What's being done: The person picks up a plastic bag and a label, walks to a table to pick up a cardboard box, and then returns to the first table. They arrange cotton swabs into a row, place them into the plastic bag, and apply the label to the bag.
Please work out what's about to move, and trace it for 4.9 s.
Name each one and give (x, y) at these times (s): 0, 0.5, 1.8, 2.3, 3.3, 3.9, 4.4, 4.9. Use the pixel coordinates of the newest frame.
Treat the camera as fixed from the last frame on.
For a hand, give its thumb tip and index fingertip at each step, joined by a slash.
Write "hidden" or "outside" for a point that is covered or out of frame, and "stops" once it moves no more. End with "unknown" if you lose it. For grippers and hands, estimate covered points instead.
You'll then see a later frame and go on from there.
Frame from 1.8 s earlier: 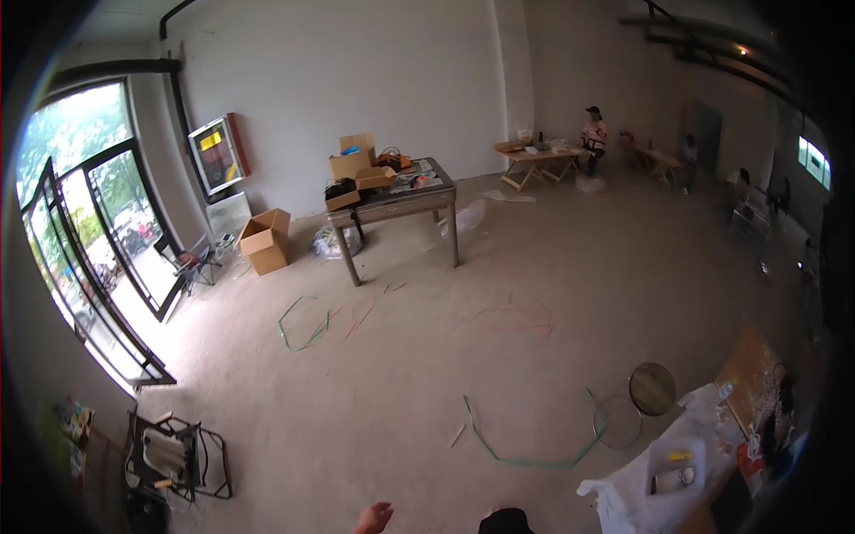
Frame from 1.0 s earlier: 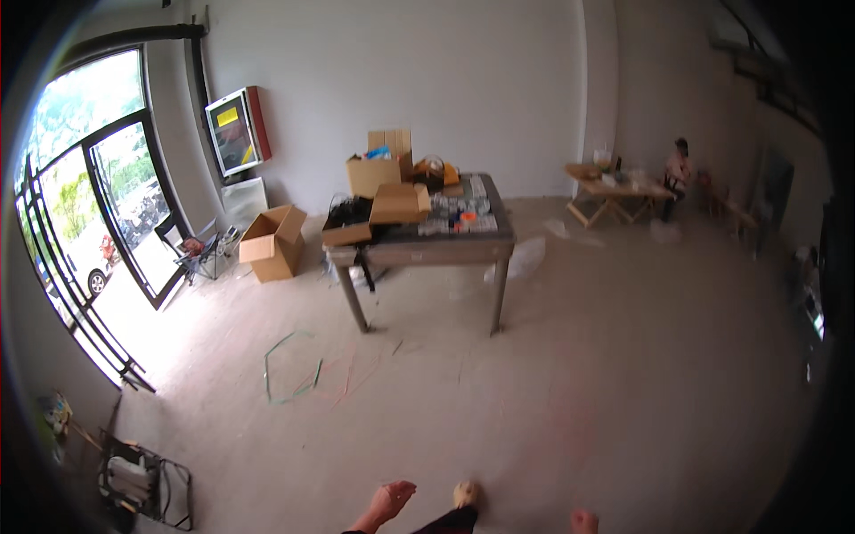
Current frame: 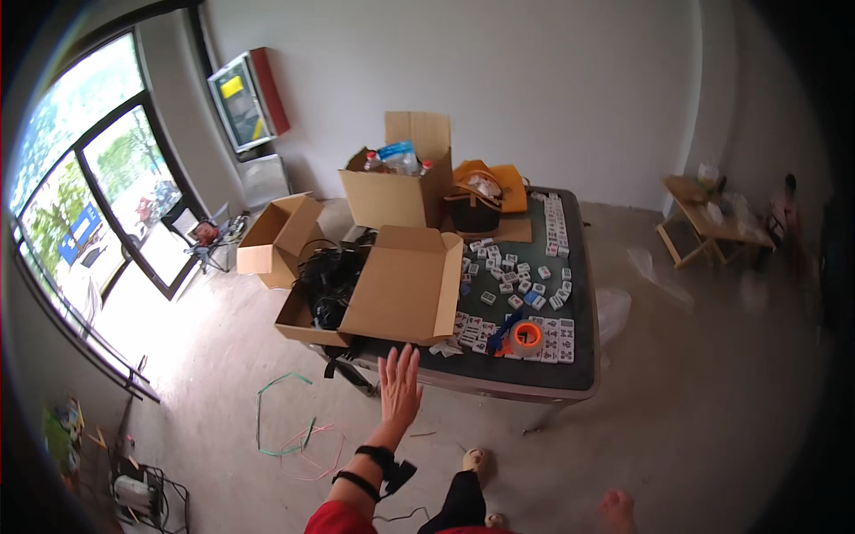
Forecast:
shallow cardboard box with hinged lid: (374, 290) (357, 271) (329, 250) (418, 268) (418, 268) (418, 268) hidden hidden
left hand: (421, 392)/(414, 355) (350, 320)/(349, 313) (284, 304)/(291, 302) (401, 355)/(401, 350) (504, 474)/(513, 467) (555, 526)/(551, 525) unknown
right hand: (602, 500)/(606, 495) (592, 512)/(594, 508) (606, 461)/(605, 463) (583, 472)/(579, 478) outside outside outside unknown

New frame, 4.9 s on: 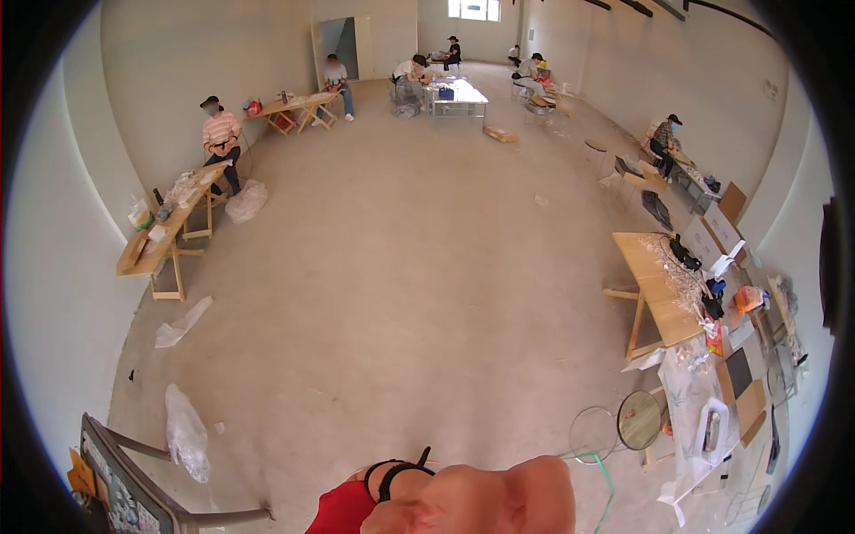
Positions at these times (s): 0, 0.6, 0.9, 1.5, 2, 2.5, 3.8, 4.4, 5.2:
left hand: outside (689, 432)/(724, 433) (683, 311)/(715, 323) (685, 219)/(701, 230) (691, 405)/(685, 414) (637, 480)/(629, 473) outside (750, 502)/(740, 506) (765, 456)/(756, 462)
right hand: outside (592, 519)/(589, 518) (585, 519)/(579, 521) (576, 526)/(571, 528) outside outside unknown

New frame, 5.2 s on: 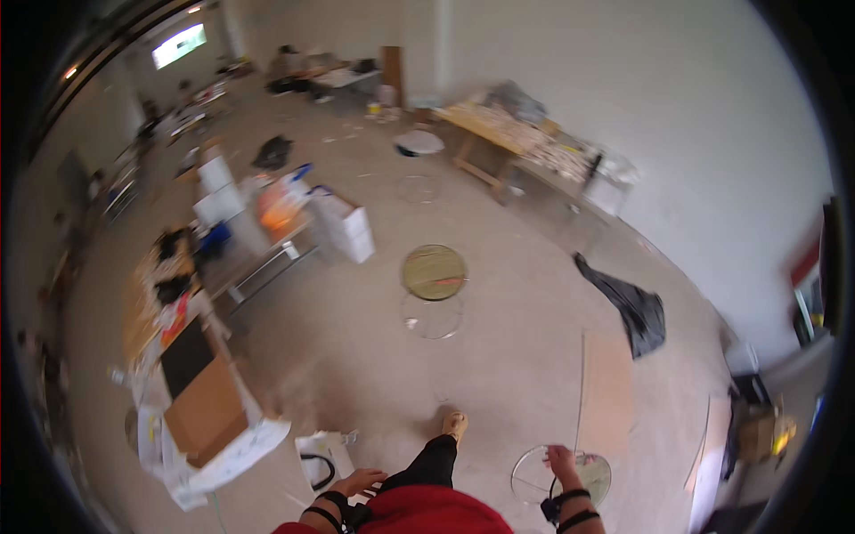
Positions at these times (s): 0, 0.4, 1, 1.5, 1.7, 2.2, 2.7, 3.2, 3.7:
left hand: (384, 476)/(382, 477) (438, 341)/(435, 340) (431, 311)/(424, 316) (444, 216)/(441, 217) (438, 193)/(435, 199) (444, 216)/(440, 215) (397, 156)/(401, 171) (402, 150)/(400, 154) (397, 135)/(394, 141)
right hand: (545, 452)/(542, 453) (567, 494)/(569, 493) (564, 257)/(563, 261) (562, 253)/(564, 256) (547, 216)/(545, 221) (479, 153)/(479, 156) (476, 157)/(477, 160) (470, 164)/(471, 168) (464, 160)/(463, 163)

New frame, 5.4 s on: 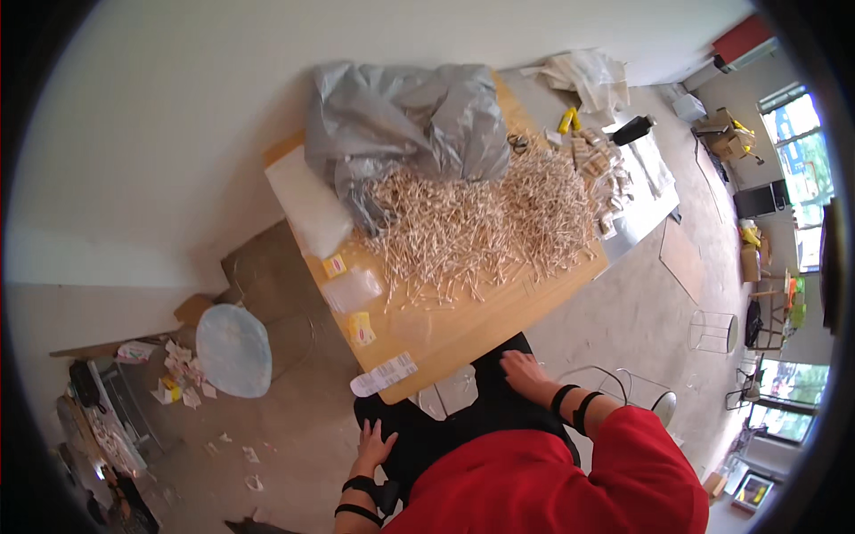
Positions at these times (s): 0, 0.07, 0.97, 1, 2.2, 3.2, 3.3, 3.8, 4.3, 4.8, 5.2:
left hand: (396, 438)/(378, 421) (406, 438)/(384, 421) (402, 420)/(387, 409) (402, 420)/(387, 410) (400, 423)/(384, 407) (402, 402)/(388, 395) (417, 407)/(406, 400) (436, 407)/(427, 400) (433, 401)/(429, 391) (413, 401)/(405, 399) (404, 406)/(394, 407)
right hand: (502, 374)/(505, 361) (494, 385)/(493, 379) (493, 375)/(495, 371) (494, 376)/(496, 372) (426, 366)/(425, 358) (424, 391)/(427, 388) (420, 384)/(426, 376) (412, 396)/(418, 392) (407, 388)/(415, 378) (413, 391)/(416, 376) (408, 404)/(401, 395)

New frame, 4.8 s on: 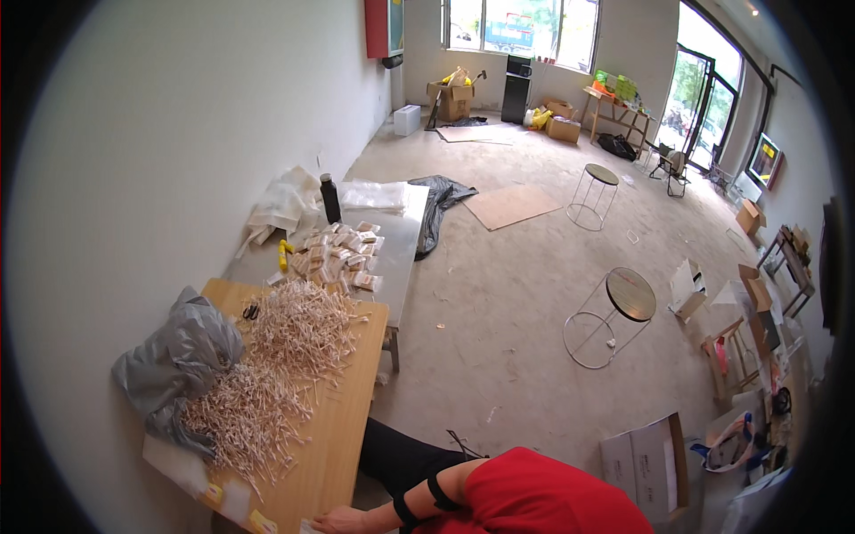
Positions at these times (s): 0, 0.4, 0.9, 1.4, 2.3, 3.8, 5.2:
left hand: outside outside outside outside outside outside (334, 502)/(328, 503)
right hand: outside/(320, 529) outside outside outside outside (298, 468)/(297, 466) (318, 449)/(314, 450)

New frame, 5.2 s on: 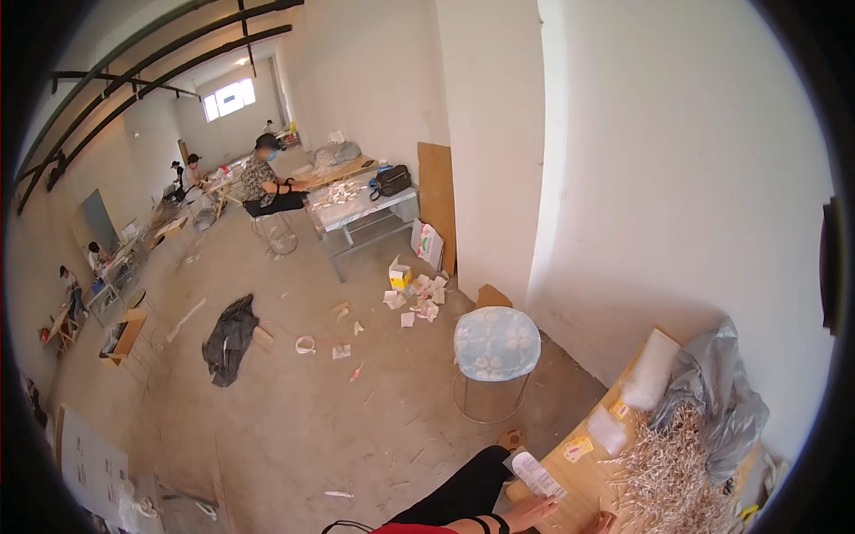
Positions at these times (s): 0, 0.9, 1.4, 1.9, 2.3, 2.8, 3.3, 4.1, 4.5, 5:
wooden cotton swab: hidden hidden hidden (584, 513) (584, 507) (584, 510) (581, 515) (564, 513) stops
left hand: (551, 513)/(552, 505) (542, 511)/(541, 508) (549, 511)/(549, 503) (541, 509)/(543, 506) (558, 502)/(563, 495) (547, 517)/(554, 513) (544, 518)/(549, 513) (544, 516)/(559, 497) (544, 518)/(559, 500) (546, 523)/(570, 498)
right hand: (596, 518)/(597, 513) (590, 523)/(596, 515) (593, 531)/(595, 527) (587, 526)/(595, 522) (586, 515)/(589, 514) (607, 497)/(609, 497) (588, 521)/(590, 520) (589, 510)/(591, 511) stops

